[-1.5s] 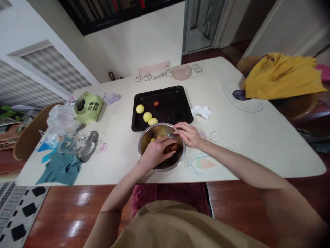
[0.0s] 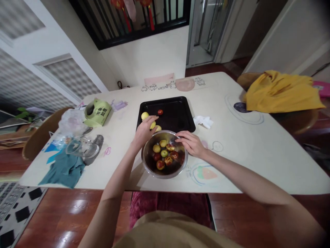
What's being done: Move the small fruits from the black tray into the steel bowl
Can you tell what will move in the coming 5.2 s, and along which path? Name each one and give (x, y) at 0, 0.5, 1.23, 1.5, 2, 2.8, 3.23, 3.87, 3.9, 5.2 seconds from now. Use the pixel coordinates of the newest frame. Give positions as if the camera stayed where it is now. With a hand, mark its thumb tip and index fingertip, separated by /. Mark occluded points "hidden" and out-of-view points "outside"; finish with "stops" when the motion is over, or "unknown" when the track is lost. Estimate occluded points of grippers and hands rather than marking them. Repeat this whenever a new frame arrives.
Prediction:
small dark red jujube: (160, 112) (161, 112) (169, 144) (173, 148) (175, 147) (172, 149) (171, 147) (172, 147) (172, 147) (169, 142)
left hand: (157, 126)/(160, 118) (159, 117)/(164, 112) (173, 148)/(172, 142) (176, 154)/(177, 147) (172, 149)/(175, 143) (161, 167)/(164, 142) (162, 168)/(165, 139) (164, 162)/(165, 141) (163, 162)/(165, 142) (163, 157)/(167, 150)
right hand: (183, 143)/(176, 143) (183, 143)/(176, 144) (183, 143)/(176, 144) (184, 143)/(176, 143) (184, 149)/(175, 149) (182, 153)/(173, 149) (183, 152)/(172, 148) stops

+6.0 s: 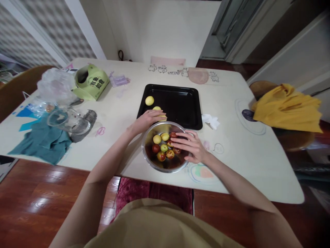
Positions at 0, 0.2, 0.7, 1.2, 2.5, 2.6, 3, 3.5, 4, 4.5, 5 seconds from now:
pale yellow round fruit: (161, 116) (161, 116) (158, 118) (153, 117) (164, 140) stops
yellow oval fruit: (157, 109) (157, 109) (157, 109) (157, 109) (157, 109) (157, 109) (157, 109) (157, 109) (160, 108) (172, 111) (179, 139)
left hand: (160, 122)/(167, 120) (161, 121)/(166, 119) (159, 121)/(163, 116) (155, 121)/(156, 115) (166, 148)/(172, 136) (165, 142)/(170, 131) (150, 113)/(155, 116) (152, 117)/(158, 118) (151, 129)/(159, 131) stops
right hand: (184, 159)/(171, 144) (181, 163)/(169, 147) (183, 162)/(171, 149) (184, 159)/(172, 147) (184, 157)/(173, 147) (184, 158)/(174, 147) (187, 153)/(175, 143) (163, 111)/(155, 108) (163, 112)/(157, 108) (172, 118)/(170, 108) (180, 145)/(172, 138)

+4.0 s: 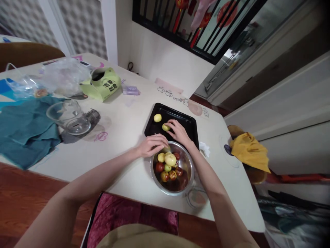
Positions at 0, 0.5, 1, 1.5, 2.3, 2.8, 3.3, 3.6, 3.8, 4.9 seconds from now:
yellow oval fruit: (166, 127) (181, 134) (185, 162) (182, 160) (178, 153) (176, 151) stops
yellow oval fruit: (157, 118) (157, 118) (157, 118) (157, 118) (157, 118) (157, 118) (157, 118) (157, 118) (157, 118) (180, 174)
right hand: (167, 131)/(163, 126) (180, 140)/(180, 130) (186, 167)/(179, 160) (182, 164)/(177, 157) (177, 159)/(174, 147) (178, 157)/(175, 149) (182, 148)/(177, 141) (167, 128)/(162, 121) (161, 124)/(155, 115) (180, 179)/(178, 169)

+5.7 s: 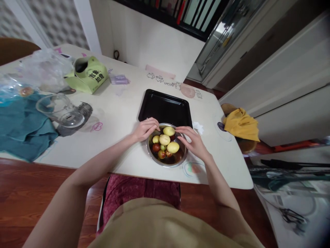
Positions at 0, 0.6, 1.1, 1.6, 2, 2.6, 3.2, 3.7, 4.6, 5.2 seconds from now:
yellow oval fruit: (169, 131) (169, 131) (171, 133) (174, 139) (174, 137) stops
yellow oval fruit: (173, 147) (173, 147) (173, 147) (173, 147) (173, 147) (178, 153) (174, 149) (174, 147) stops
right hand: (179, 137)/(174, 132) (179, 136)/(173, 131) (174, 131)/(165, 129) (175, 137)/(168, 134) (179, 134)/(171, 132) (177, 154)/(182, 149) (170, 152)/(176, 145) (179, 147)/(183, 143) (180, 150)/(183, 145) (180, 152)/(179, 143)

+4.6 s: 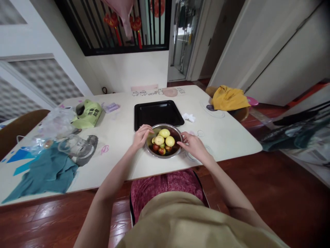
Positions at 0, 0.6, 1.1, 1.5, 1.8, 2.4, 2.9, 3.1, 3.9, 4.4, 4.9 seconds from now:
steel bowl: (164, 141) (164, 141) (164, 141) (164, 141) (164, 129) (158, 116) (160, 114) (161, 114) (165, 111) (171, 121) (164, 140)
pale yellow round fruit: (159, 140) (159, 140) (159, 140) (159, 139) (158, 128) (151, 117) (151, 120) (152, 121) (141, 124) stops
yellow oval fruit: (164, 133) (164, 133) (164, 133) (165, 133) (164, 122) (154, 110) (151, 115) (152, 116) (145, 107) stops
yellow oval fruit: (170, 141) (170, 141) (170, 141) (171, 141) (169, 129) (159, 114) (156, 115) (157, 115) (142, 118) stops
small red jujube: (155, 147) (155, 147) (155, 147) (156, 147) (155, 136) hidden hidden hidden hidden hidden hidden
small brown and yellow jujube: (162, 151) (162, 151) (162, 151) (162, 151) (161, 139) hidden hidden hidden hidden hidden hidden
left hand: (149, 131)/(154, 134) (149, 131)/(154, 135) (150, 131)/(154, 135) (151, 132)/(156, 131) (152, 133)/(157, 123) (152, 129)/(152, 119) (154, 130)/(154, 121) (155, 131)/(155, 121) (155, 131)/(155, 123) (152, 128)/(154, 123) (145, 130)/(155, 130)
right hand: (178, 142)/(179, 137) (178, 143)/(175, 137) (180, 153)/(174, 149) (179, 147)/(176, 153) (177, 135)/(176, 141) (168, 119)/(168, 121) (168, 113)/(167, 116) (168, 111)/(168, 115) (170, 107)/(172, 108) (185, 123)/(184, 129) (179, 154)/(174, 155)

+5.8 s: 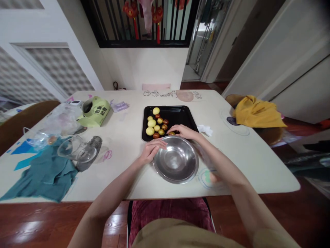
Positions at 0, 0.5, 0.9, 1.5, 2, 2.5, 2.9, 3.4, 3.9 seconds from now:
small mottled yellow-brown jujube: (172, 133) (179, 139) (176, 154) (176, 155) (177, 153) stops
small red jujube: (156, 136) (156, 136) (156, 136) (156, 136) (156, 135) (157, 135) (157, 135) (157, 136) (166, 137)
left hand: (159, 148)/(167, 151) (159, 148)/(167, 152) (160, 148)/(167, 153) (160, 148)/(167, 153) (158, 142)/(164, 141) (159, 138)/(160, 134) (159, 136)/(159, 136) (159, 138)/(161, 135) (168, 142)/(170, 135)
right hand: (172, 136)/(166, 135) (179, 143)/(174, 136) (173, 160)/(171, 154) (175, 161)/(171, 155) (176, 156)/(171, 152) (174, 150)/(172, 147) (177, 144)/(176, 146) stops

